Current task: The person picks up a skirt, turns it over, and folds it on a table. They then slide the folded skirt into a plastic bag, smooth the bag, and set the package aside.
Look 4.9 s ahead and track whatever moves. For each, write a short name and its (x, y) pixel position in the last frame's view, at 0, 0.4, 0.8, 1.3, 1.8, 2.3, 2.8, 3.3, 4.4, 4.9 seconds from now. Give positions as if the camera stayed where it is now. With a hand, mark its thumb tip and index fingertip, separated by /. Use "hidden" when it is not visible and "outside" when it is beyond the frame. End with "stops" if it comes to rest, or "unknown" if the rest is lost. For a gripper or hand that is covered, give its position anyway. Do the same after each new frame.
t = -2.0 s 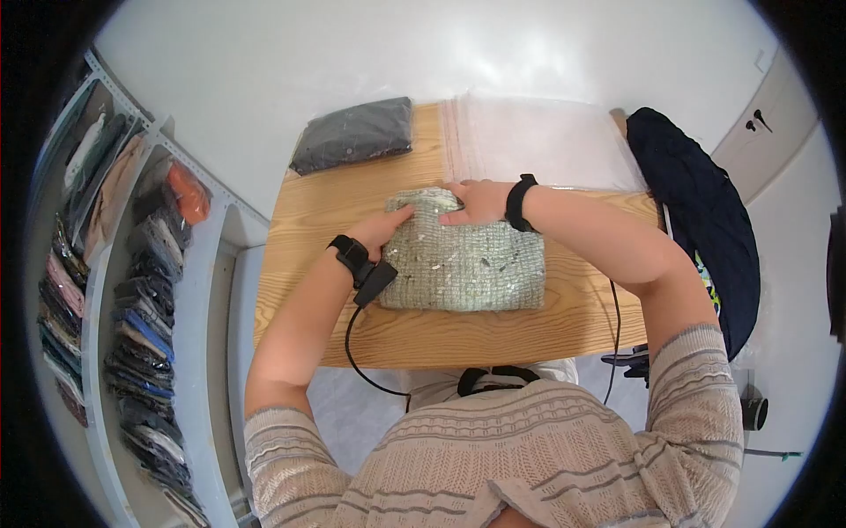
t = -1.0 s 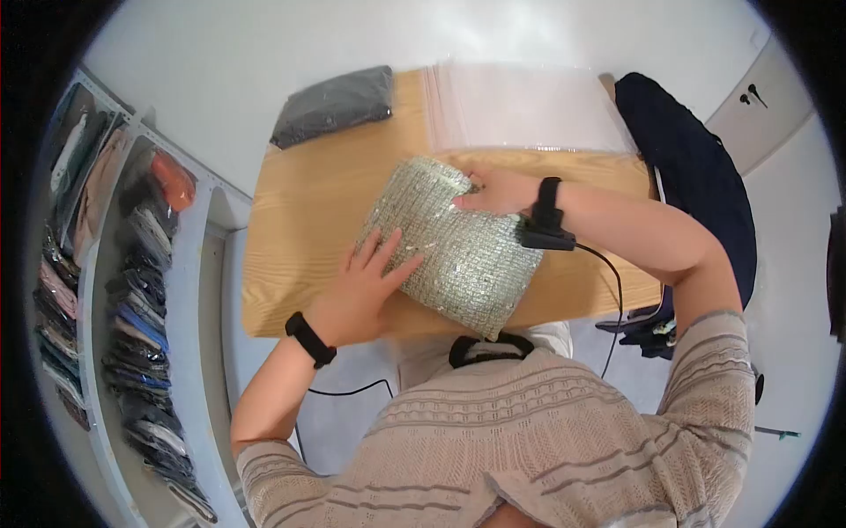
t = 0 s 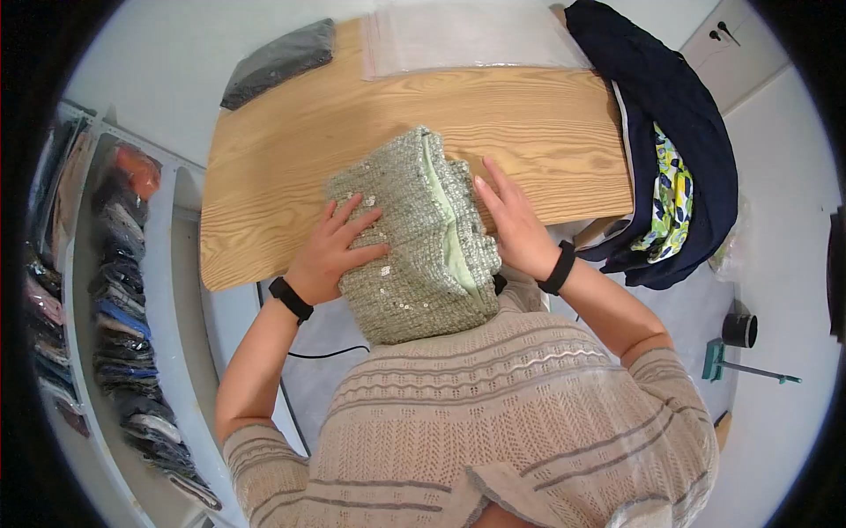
light green tweed skirt: (412, 238) (385, 243) (369, 148) (397, 158) (512, 148) (567, 153) stops
clear plastic bag: (469, 36) (469, 36) (469, 36) (469, 36) (469, 36) (474, 29) (476, 25) (432, 83) (392, 100) (412, 90)
left hand: (365, 274)/(382, 249) (346, 268)/(361, 241) (295, 128)/(319, 126) (384, 220)/(396, 166) (370, 117)/(366, 72) (398, 74)/(400, 62) (411, 77)/(399, 80) (365, 158)/(376, 124) (382, 192)/(382, 160) (396, 186)/(398, 152)
right hand: (488, 235)/(470, 181) (431, 212)/(394, 166) (410, 89)/(388, 111) (427, 130)/(412, 135) (562, 146)/(542, 134) (624, 161)/(602, 152) (621, 161)/(602, 153) (620, 160)/(601, 148) (625, 165)/(602, 152) (625, 161)/(610, 142)

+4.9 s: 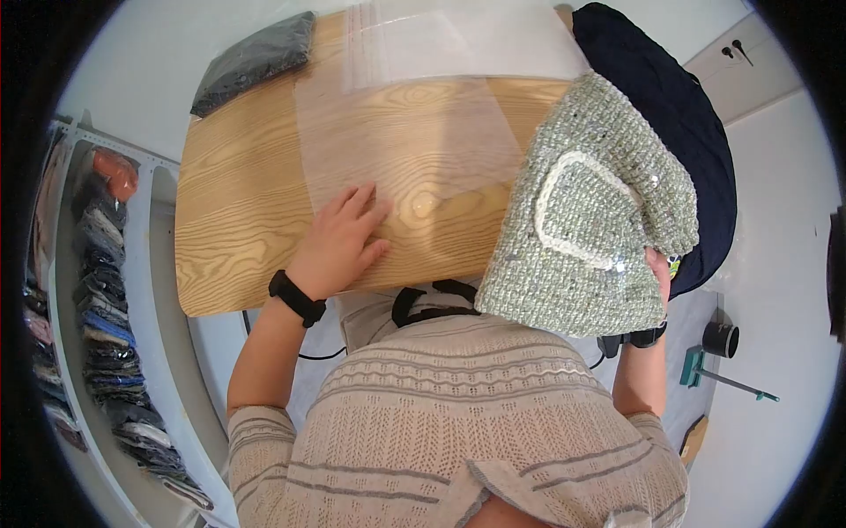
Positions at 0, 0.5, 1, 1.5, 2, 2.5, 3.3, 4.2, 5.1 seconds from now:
light green tweed skirt: (591, 218) (591, 223) (574, 229) (531, 265) (522, 258) (518, 256) (501, 244) (493, 229) (462, 241)
clear plastic bag: (403, 125) (391, 131) (412, 133) (455, 134) (450, 133) (452, 139) (428, 121) (439, 141) (375, 186)
left hand: (381, 244)/(384, 200) (369, 255)/(374, 209) (365, 204)/(388, 169) (413, 185)/(438, 130) (415, 212)/(452, 156) (433, 220)/(471, 178) (432, 225)/(473, 177) (457, 250)/(497, 201) (362, 284)/(349, 267)
right hand: (650, 250)/(638, 215) (649, 263)/(632, 227) (638, 258)/(612, 220) (593, 272)/(561, 250) (579, 253)/(547, 237) (581, 196)/(532, 201) (557, 190)/(516, 197) (526, 168)/(491, 183) (519, 177)/(479, 185)

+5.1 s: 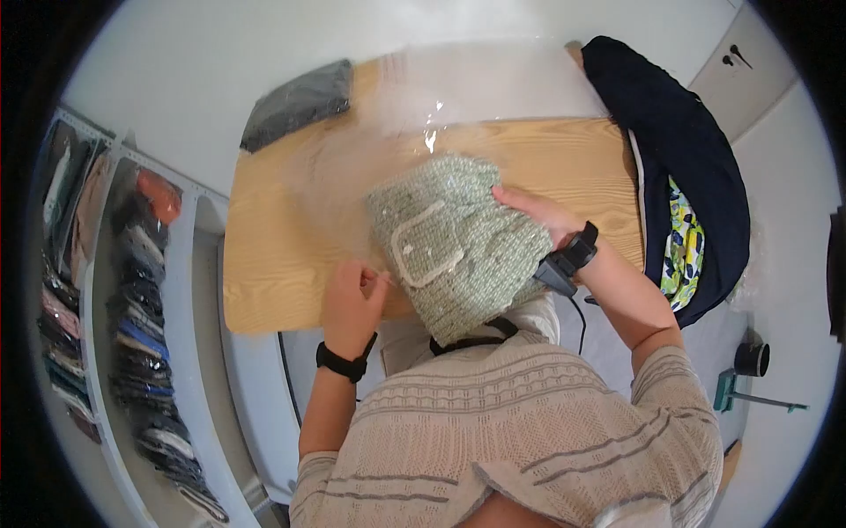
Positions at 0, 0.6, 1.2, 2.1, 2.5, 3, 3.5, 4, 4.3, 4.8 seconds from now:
light green tweed skirt: (457, 243) (450, 233) (447, 243) (437, 226) (412, 222) (409, 225) (389, 227) (380, 223) (367, 226) (364, 218)
clear plastic bag: (386, 195) (379, 193) (378, 206) (375, 192) (360, 185) (359, 178) (367, 175) (355, 188) (337, 196) (344, 199)
left hand: (380, 277)/(370, 265) (381, 285)/(385, 298) (393, 285)/(386, 272) (461, 217)/(434, 176) (455, 228)/(439, 187) (431, 202)/(438, 166) (396, 223)/(436, 179) (405, 299)/(387, 248) (395, 304)/(377, 251) (380, 279)/(373, 237)
right hand: (495, 188)/(470, 200) (478, 176)/(456, 192) (534, 238)/(534, 229) (486, 224)/(496, 203) (457, 234)/(470, 199) (450, 231)/(459, 197) (424, 259)/(428, 229) (453, 206)/(453, 182) (426, 196)/(429, 187) (437, 216)/(443, 220)

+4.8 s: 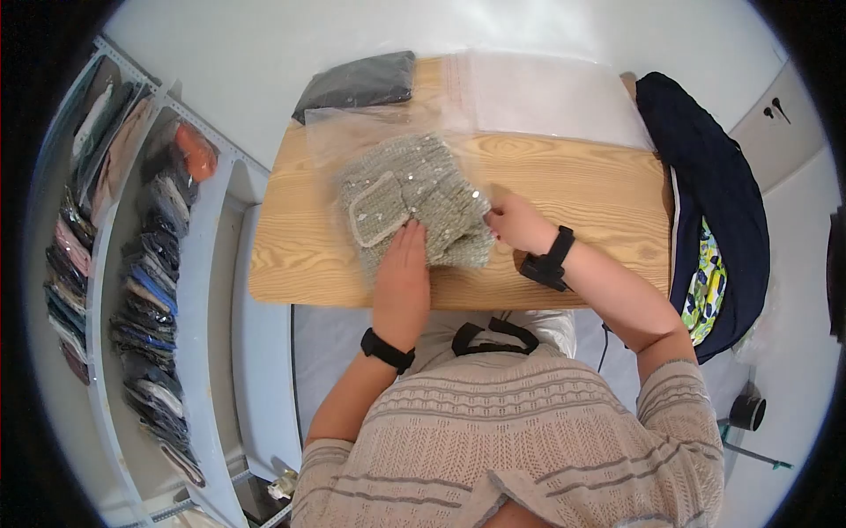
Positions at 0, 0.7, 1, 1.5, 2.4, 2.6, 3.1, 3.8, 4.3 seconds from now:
light green tweed skirt: (412, 203) (419, 199) (418, 205) (413, 202) (395, 172) (396, 168) (390, 171) (418, 220) (423, 219)
clear plastic bag: (394, 182) (396, 180) (398, 179) (398, 177) (385, 157) (384, 154) (384, 155) (420, 201) (427, 199)
left hand: (417, 267)/(419, 224) (434, 264)/(433, 231) (381, 282)/(369, 254) (402, 280)/(388, 256) (418, 274)/(400, 243) (417, 274)/(401, 242) (422, 276)/(405, 245) (353, 281)/(354, 283) (359, 277)/(364, 287)
right hand: (481, 216)/(485, 221) (463, 247)/(439, 240) (464, 237)/(449, 229) (459, 210)/(431, 203) (411, 203)/(402, 197) (470, 166)/(446, 171) (438, 134)/(415, 161) (483, 214)/(457, 214) (468, 231)/(451, 220)

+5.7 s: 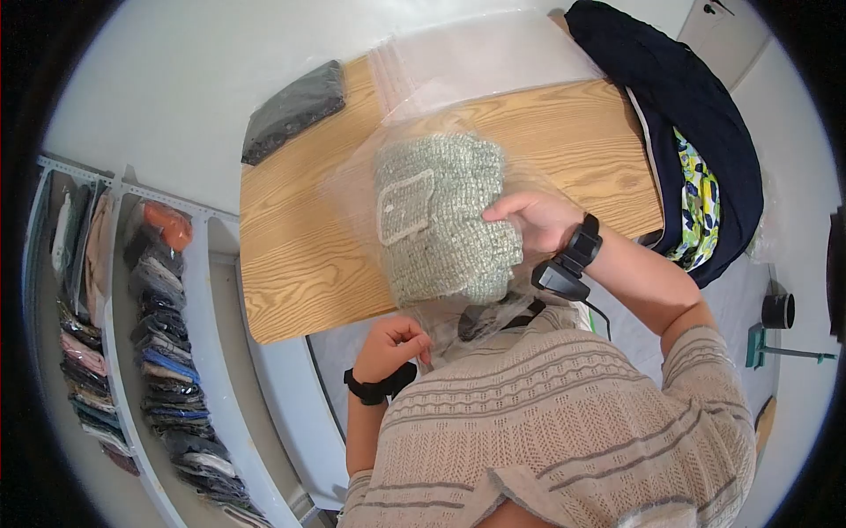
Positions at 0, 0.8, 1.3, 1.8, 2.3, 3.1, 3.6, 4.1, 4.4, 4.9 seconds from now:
light green tweed skirt: (447, 219) (450, 214) (448, 213) (449, 218) (451, 207) (438, 209) (440, 216) (443, 225) (448, 224) (461, 208)
clear plastic bag: (436, 224) (437, 216) (434, 212) (434, 215) (431, 207) (419, 208) (424, 218) (426, 212) (429, 212) (414, 209)
left hand: (424, 337)/(422, 344) (376, 273)/(378, 281) (383, 271)/(384, 282) (383, 273)/(383, 283) (443, 275)/(447, 242) (437, 285)/(445, 245) (314, 199)/(306, 178) (372, 134)/(362, 143) (350, 141)/(343, 146) (303, 132)/(298, 132)
right hand: (485, 211)/(460, 207) (482, 184)/(491, 145) (482, 203)/(475, 174) (480, 188)/(477, 186) (481, 189)/(484, 171) (470, 215)/(472, 163) (472, 194)/(439, 161) (481, 217)/(459, 178) (492, 215)/(473, 172) (504, 208)/(491, 164)

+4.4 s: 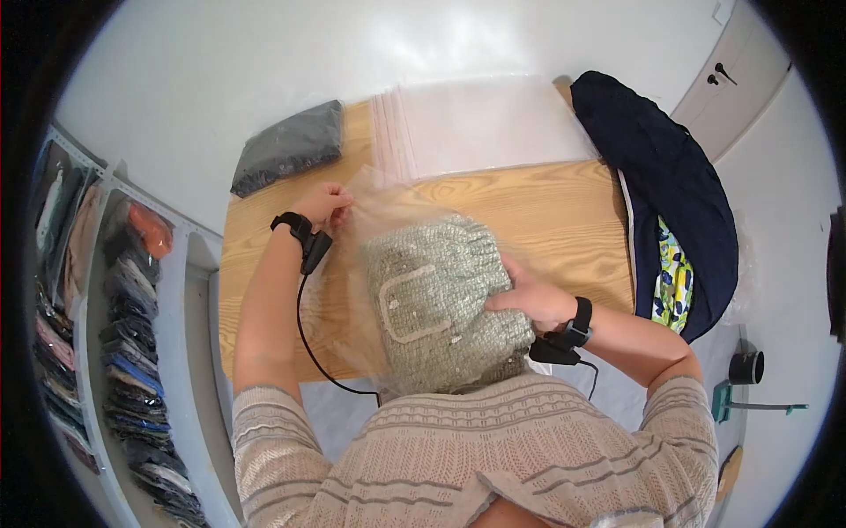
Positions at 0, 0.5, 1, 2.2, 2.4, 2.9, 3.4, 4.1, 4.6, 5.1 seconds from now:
light green tweed skirt: (443, 306) (455, 291) (445, 287) (405, 279) (359, 290) (297, 292) (285, 272) (308, 259) (309, 259) (316, 253)
clear plastic bag: (423, 288) (409, 279) (406, 272) (388, 276) (353, 286) (324, 307) (323, 309) (334, 303) (341, 306) (340, 296)
left hand: (351, 198)/(344, 203) (307, 181)/(301, 178) (417, 365)/(422, 372) (442, 389)/(428, 395) (410, 397)/(400, 405) (371, 418)/(364, 425) (346, 425)/(340, 433) (352, 419)/(349, 424) (300, 411)/(299, 408) (313, 289)/(311, 247)
right hand: (485, 305)/(471, 258) (496, 297)/(488, 251) (486, 290)/(486, 259) (435, 282)/(436, 270) (385, 298)/(386, 285) (313, 298)/(309, 283) (298, 281)/(307, 266) (314, 329)/(309, 294) (438, 366)/(420, 340) (349, 253)/(337, 229)

